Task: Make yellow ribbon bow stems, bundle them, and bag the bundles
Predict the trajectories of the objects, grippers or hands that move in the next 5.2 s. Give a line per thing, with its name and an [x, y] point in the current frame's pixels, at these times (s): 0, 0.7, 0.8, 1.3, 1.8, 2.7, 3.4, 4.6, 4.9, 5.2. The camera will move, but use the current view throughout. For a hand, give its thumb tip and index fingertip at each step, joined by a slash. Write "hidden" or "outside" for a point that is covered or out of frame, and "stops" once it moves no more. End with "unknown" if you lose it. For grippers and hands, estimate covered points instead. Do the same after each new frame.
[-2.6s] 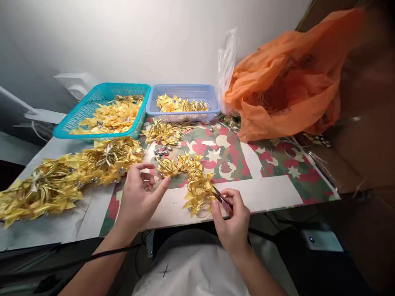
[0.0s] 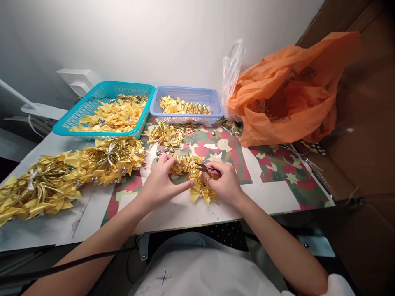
pink-handled thread snips: [208, 169] [213, 171] [214, 171] [236, 167] [202, 155] [214, 156] [219, 168] [216, 163] [234, 147] [236, 152]
bundle of yellow ribbon bows: [193, 174] [194, 175] [194, 175] [185, 178] [171, 180] [168, 179] [221, 184] [210, 171] [203, 166] [200, 160]
small bunch of yellow ribbon bows: hidden hidden hidden [226, 179] [202, 164] [205, 163] hidden hidden hidden hidden
left hand: [193, 180]/[181, 173] [192, 171]/[191, 175] [192, 169]/[190, 174] [185, 172]/[185, 176] [170, 175]/[167, 181] [174, 179]/[175, 174] [215, 181]/[209, 162] [206, 172]/[209, 161] [199, 161]/[195, 153] [194, 161]/[186, 157]
right hand: [204, 174]/[201, 172] [214, 176]/[206, 172] [216, 175]/[208, 172] [227, 165]/[228, 168] [206, 153]/[206, 154] [207, 162]/[216, 160] [215, 174]/[225, 172] [208, 170]/[218, 166] [233, 149]/[236, 149] [242, 156]/[240, 154]

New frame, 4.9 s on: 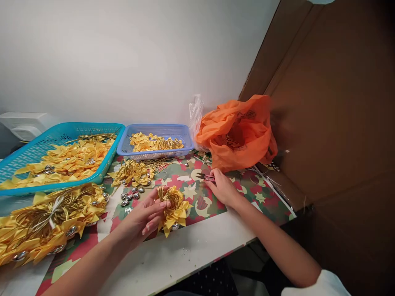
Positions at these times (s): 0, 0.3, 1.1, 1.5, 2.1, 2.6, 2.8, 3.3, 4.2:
pink-handled thread snips: [207, 178] [210, 182] [213, 183] stops
bundle of yellow ribbon bows: [172, 209] [169, 204] [171, 207] [171, 204] [171, 202] [164, 204] [167, 201] [176, 209] [175, 207]
single yellow ribbon bow: hidden hidden [228, 150] [179, 190] [184, 192] hidden hidden hidden hidden
left hand: [170, 201]/[168, 191] [165, 202]/[157, 198] [167, 204]/[169, 205] [174, 201]/[175, 209] [167, 198]/[164, 207] [178, 203]/[168, 187] [175, 199]/[165, 190] [176, 207]/[172, 207] [176, 208]/[178, 203]
right hand: [207, 179]/[210, 179] [216, 185]/[214, 183] [233, 135]/[227, 144] [181, 187]/[182, 200] [192, 180]/[191, 189] [177, 205]/[165, 201] [186, 192]/[179, 190] unknown

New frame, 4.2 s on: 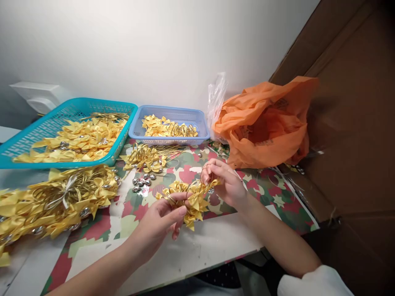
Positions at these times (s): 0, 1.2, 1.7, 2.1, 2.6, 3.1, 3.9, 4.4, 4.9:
pink-handled thread snips: [227, 179] [227, 179] [227, 179] [227, 179] [227, 179] [225, 176] [213, 188] [207, 201] [214, 184]
bundle of yellow ribbon bows: [187, 202] [181, 195] [178, 189] [180, 193] [180, 193] [181, 197] [178, 195] [177, 196] [179, 199]
single yellow ribbon bow: [212, 185] [199, 197] [200, 193] [218, 181] hidden hidden hidden hidden hidden
left hand: [190, 206]/[190, 198] [184, 200]/[172, 202] [179, 196]/[161, 201] [179, 193]/[163, 199] [179, 194]/[162, 200] [186, 196]/[165, 207] [176, 198]/[178, 197] [190, 209]/[188, 197] [189, 204]/[183, 204]
right hand: [210, 165]/[212, 174] [202, 194]/[203, 202] [193, 197]/[207, 198] [204, 185]/[222, 182] [257, 136]/[258, 138] [229, 174]/[228, 181] [195, 193]/[197, 196] [188, 202]/[185, 201] [213, 190]/[198, 192]

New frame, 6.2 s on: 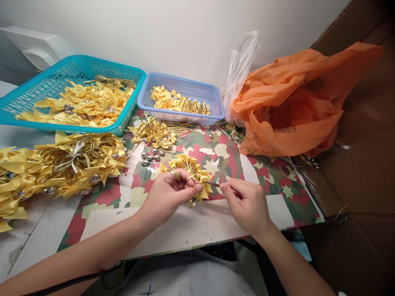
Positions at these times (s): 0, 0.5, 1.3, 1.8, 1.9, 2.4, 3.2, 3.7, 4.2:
pink-handled thread snips: [221, 187] [222, 187] [219, 186] [221, 185] [222, 185] [220, 190] [214, 185] stops
left hand: [205, 189]/[190, 189] [205, 189]/[192, 190] [205, 189]/[190, 191] [204, 188]/[191, 191] [204, 188]/[191, 189] [203, 180]/[189, 182] [202, 179]/[188, 181] stops
right hand: [223, 183]/[229, 201] [222, 184]/[229, 202] [220, 186]/[226, 198] [221, 183]/[228, 199] [224, 183]/[228, 198] [218, 194]/[224, 188] [213, 192]/[222, 181] [214, 190]/[221, 177] [212, 188]/[219, 175]

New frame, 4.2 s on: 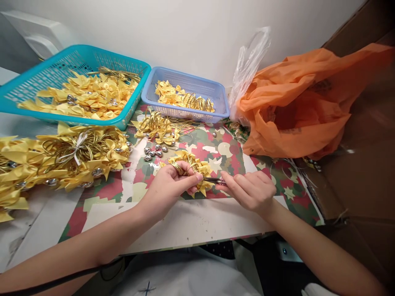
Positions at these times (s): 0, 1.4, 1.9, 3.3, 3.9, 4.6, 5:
pink-handled thread snips: [218, 181] [218, 181] [218, 180] [234, 166] [240, 160] [247, 165] [247, 165]
left hand: [205, 174]/[191, 178] [205, 174]/[192, 177] [204, 174]/[191, 176] [209, 183]/[197, 167] [207, 180]/[195, 161] [195, 184]/[186, 154] [203, 188]/[185, 155]
right hand: [215, 186]/[222, 174] [215, 187]/[223, 175] [216, 185]/[223, 173] [212, 173]/[229, 176] [237, 162]/[240, 161] [201, 169]/[195, 164] [200, 171]/[191, 169]

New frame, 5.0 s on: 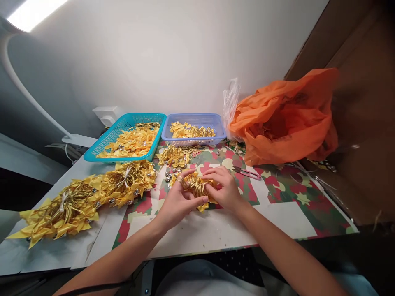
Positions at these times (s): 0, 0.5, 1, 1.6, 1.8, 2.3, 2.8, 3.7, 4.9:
bundle of yellow ribbon bows: [197, 189] [197, 203] [188, 205] [188, 190] [193, 186] [189, 190] [185, 193] stops
single yellow ribbon bow: hidden hidden hidden [205, 160] [209, 173] hidden hidden hidden hidden
loose bunch of yellow bows with gold ties: [175, 156] [175, 156] [175, 156] [175, 156] [175, 156] [175, 156] [175, 156] [175, 157] [181, 172]
left hand: [209, 195]/[195, 172] [204, 198]/[199, 182] [192, 200]/[190, 185] [185, 188]/[187, 178] [192, 183]/[194, 173] [190, 183]/[190, 178] [188, 189]/[188, 188] [185, 188]/[187, 188] [187, 190]/[187, 191]
right hand: [207, 183]/[200, 182] [206, 192]/[200, 184] [199, 163]/[198, 163] [207, 156]/[209, 163] [205, 164]/[209, 172] [188, 160]/[186, 151] [176, 147]/[164, 144] [173, 148]/[169, 153] [188, 174]/[176, 176]

